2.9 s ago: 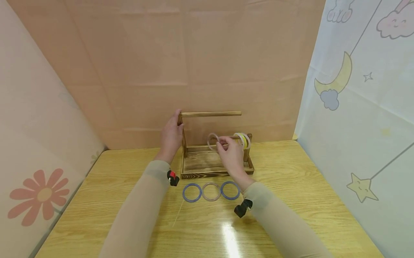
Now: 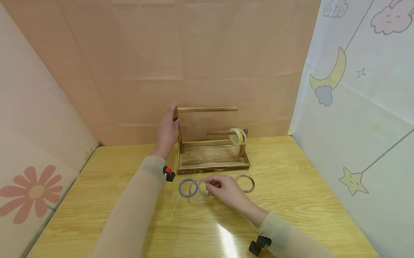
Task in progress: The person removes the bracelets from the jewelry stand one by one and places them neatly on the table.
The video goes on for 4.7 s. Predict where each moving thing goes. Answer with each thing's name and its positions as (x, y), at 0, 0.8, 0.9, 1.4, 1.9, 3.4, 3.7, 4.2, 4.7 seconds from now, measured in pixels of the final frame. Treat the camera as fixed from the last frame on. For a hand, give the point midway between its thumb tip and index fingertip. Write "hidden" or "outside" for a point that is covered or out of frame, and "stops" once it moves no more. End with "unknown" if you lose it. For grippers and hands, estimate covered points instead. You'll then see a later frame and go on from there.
dusty pink bangle: (199, 191) (193, 207) (192, 208) (190, 210) (190, 209) (187, 206) stops
right hand: (207, 187) (199, 202) (198, 202) (197, 204) (198, 204) (198, 190) (205, 177) (218, 157) (231, 145)

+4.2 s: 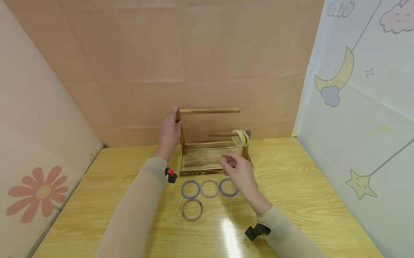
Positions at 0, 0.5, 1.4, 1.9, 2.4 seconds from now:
right hand: (223, 160) (236, 148) (244, 137) stops

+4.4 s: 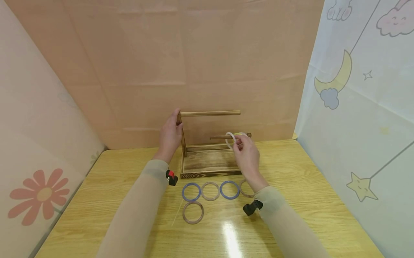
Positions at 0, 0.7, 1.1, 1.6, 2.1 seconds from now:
white bangle: (231, 141) (225, 142) (220, 142) (216, 141) (215, 141)
right hand: (238, 141) (232, 141) (228, 140) (223, 140) (223, 140)

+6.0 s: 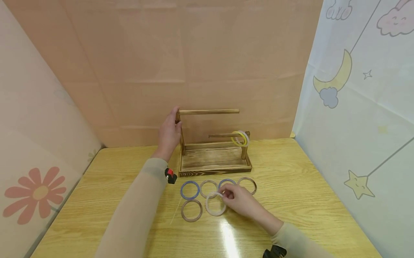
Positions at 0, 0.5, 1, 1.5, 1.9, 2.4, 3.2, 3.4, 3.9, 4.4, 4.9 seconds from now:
right hand: (224, 199) (221, 203) (221, 205) (221, 205) (221, 205) (224, 191) (239, 158) (242, 151) (247, 140) (247, 136) (244, 134)

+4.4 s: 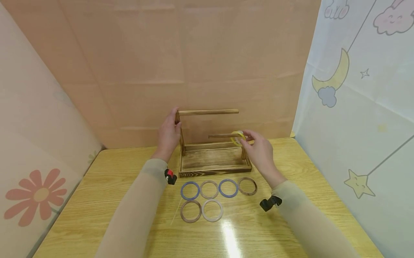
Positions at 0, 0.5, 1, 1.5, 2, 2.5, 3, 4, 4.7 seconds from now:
yellow bangle: (238, 138) (237, 137) (236, 137) (236, 138) (236, 137) (234, 137) (229, 136) (218, 137) (211, 138)
right hand: (245, 136) (243, 134) (240, 135) (240, 137) (239, 137) (238, 136) (234, 136) (222, 137) (217, 137)

